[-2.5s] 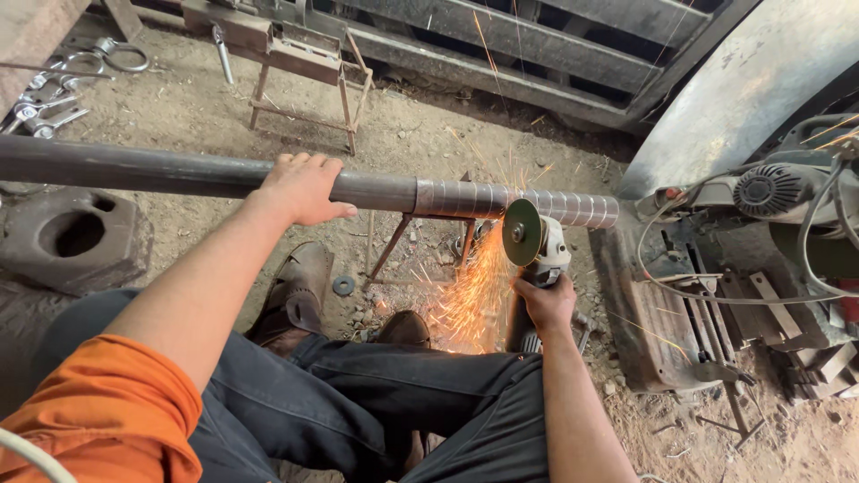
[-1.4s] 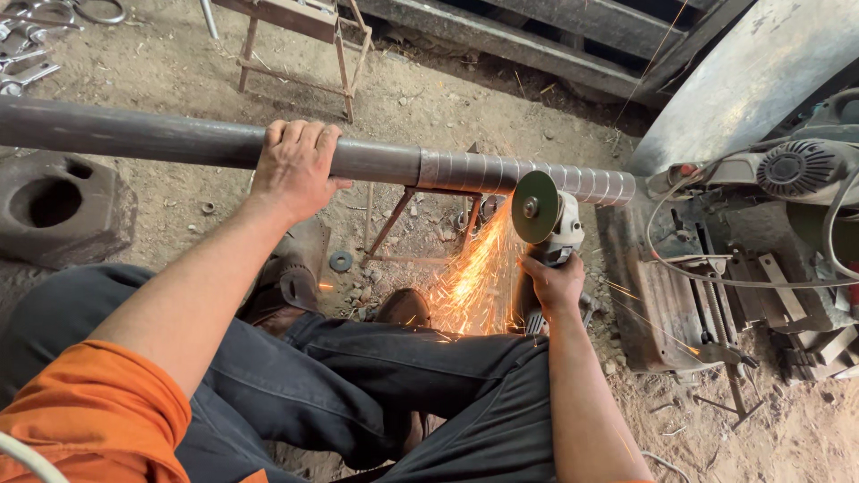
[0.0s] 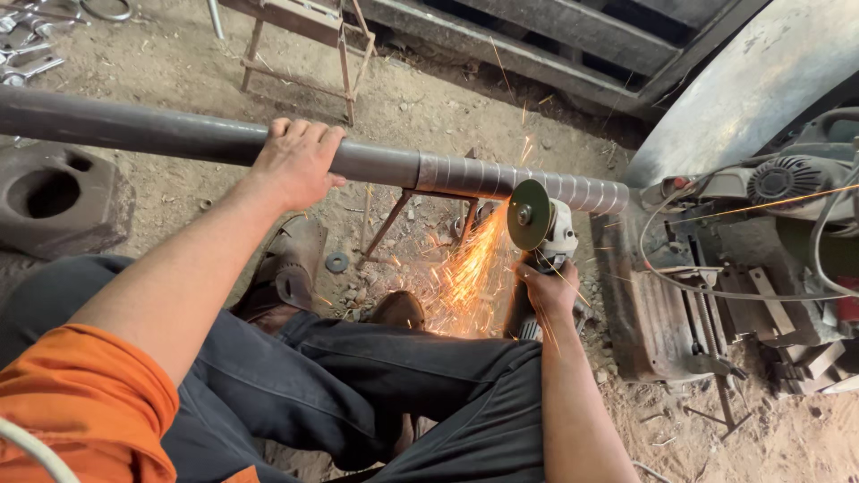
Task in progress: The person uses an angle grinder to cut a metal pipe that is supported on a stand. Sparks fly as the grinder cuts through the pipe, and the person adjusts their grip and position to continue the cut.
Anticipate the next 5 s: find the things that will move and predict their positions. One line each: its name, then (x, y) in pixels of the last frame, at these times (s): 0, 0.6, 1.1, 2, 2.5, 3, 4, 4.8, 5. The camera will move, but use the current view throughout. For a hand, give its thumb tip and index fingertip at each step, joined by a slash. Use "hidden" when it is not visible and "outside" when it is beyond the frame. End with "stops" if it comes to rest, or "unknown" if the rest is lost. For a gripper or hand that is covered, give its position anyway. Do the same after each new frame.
angle grinder with green disc: (545, 237) (547, 234) (537, 234) (542, 233) (544, 234) (548, 231) (550, 233) (577, 251) (579, 256)
long metal pipe with chalk marks: (315, 154) (315, 155) (301, 154) (305, 155) (306, 157) (307, 155) (308, 155) (292, 156) (293, 158)
left hand: (347, 180)/(339, 128) (341, 180)/(336, 128) (342, 185)/(333, 137) (344, 184)/(334, 128) (345, 185)/(335, 128) (343, 182)/(335, 127) (342, 180)/(338, 128) (337, 192)/(338, 136) (339, 195)/(339, 135)
right hand: (517, 265)/(534, 257) (519, 263)/(536, 254) (515, 263)/(533, 257) (517, 262)/(532, 253) (518, 259)/(535, 247) (517, 258)/(540, 251) (520, 261)/(542, 250) (545, 265)/(562, 254) (547, 264)/(567, 256)

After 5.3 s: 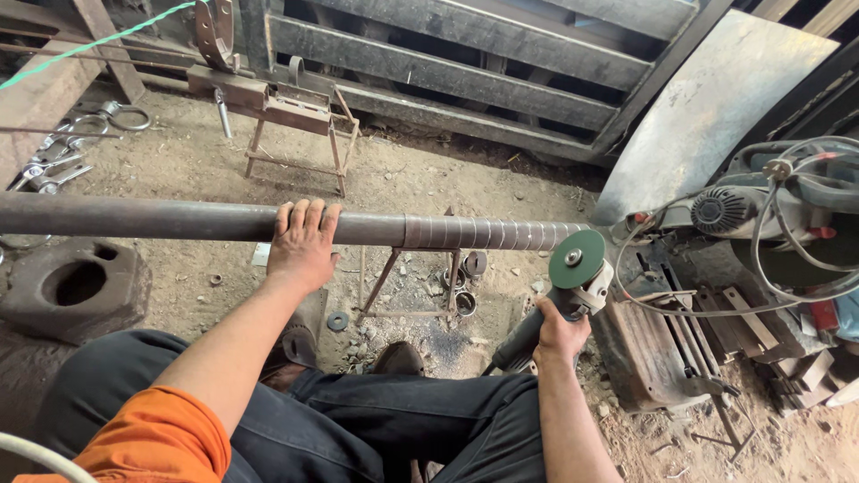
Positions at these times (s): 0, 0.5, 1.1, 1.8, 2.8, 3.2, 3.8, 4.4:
angle grinder with green disc: (572, 288) (581, 294) (580, 285) (533, 273) (508, 275) stops
left hand: (336, 257)/(336, 203) (337, 263)/(334, 200) (335, 270)/(333, 196) (337, 277)/(335, 201) (340, 271)/(335, 198) (338, 255)/(337, 200) stops
right hand: (542, 298)/(561, 292) (551, 299)/(569, 304) (548, 291)/(570, 293) (505, 289)/(518, 282) (486, 300)/(506, 292) stops

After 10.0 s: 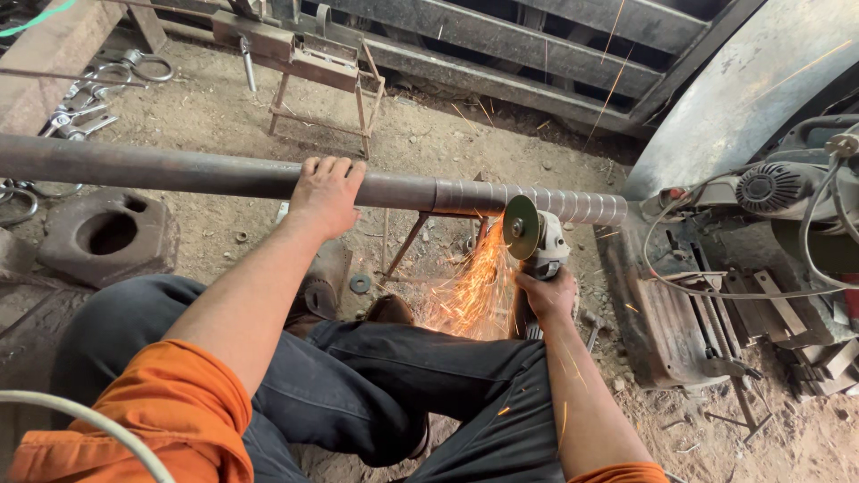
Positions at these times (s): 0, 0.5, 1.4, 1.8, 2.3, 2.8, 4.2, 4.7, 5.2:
left hand: (359, 216)/(360, 161) (354, 206)/(358, 163) (357, 211)/(362, 160) (354, 207)/(356, 159) (353, 209)/(353, 163) (342, 184)/(353, 161) (343, 184)/(352, 165) (346, 202)/(352, 162) (332, 193)/(356, 163)

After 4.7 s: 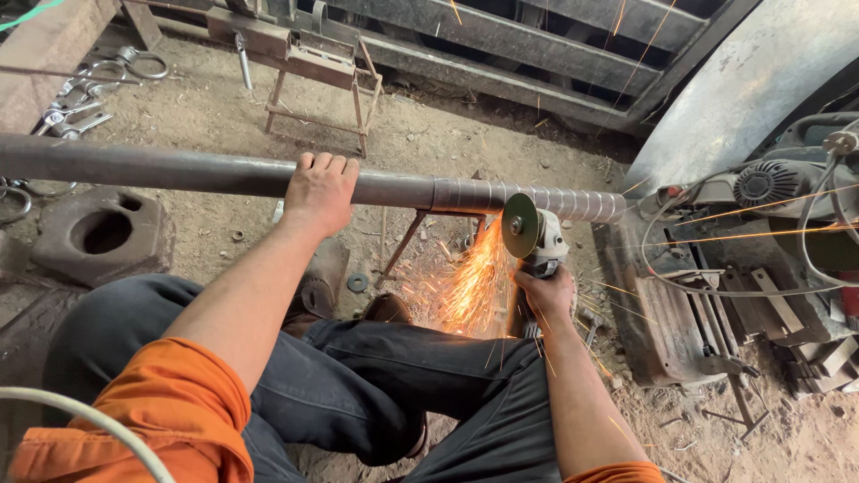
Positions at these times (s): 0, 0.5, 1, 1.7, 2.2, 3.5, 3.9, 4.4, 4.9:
left hand: (343, 201)/(349, 160) (329, 192)/(353, 162) (335, 181)/(351, 159) (346, 201)/(353, 158) (337, 179)/(350, 156) (337, 184)/(342, 173) (344, 183)/(349, 164) (336, 195)/(355, 160) (340, 181)/(353, 164)

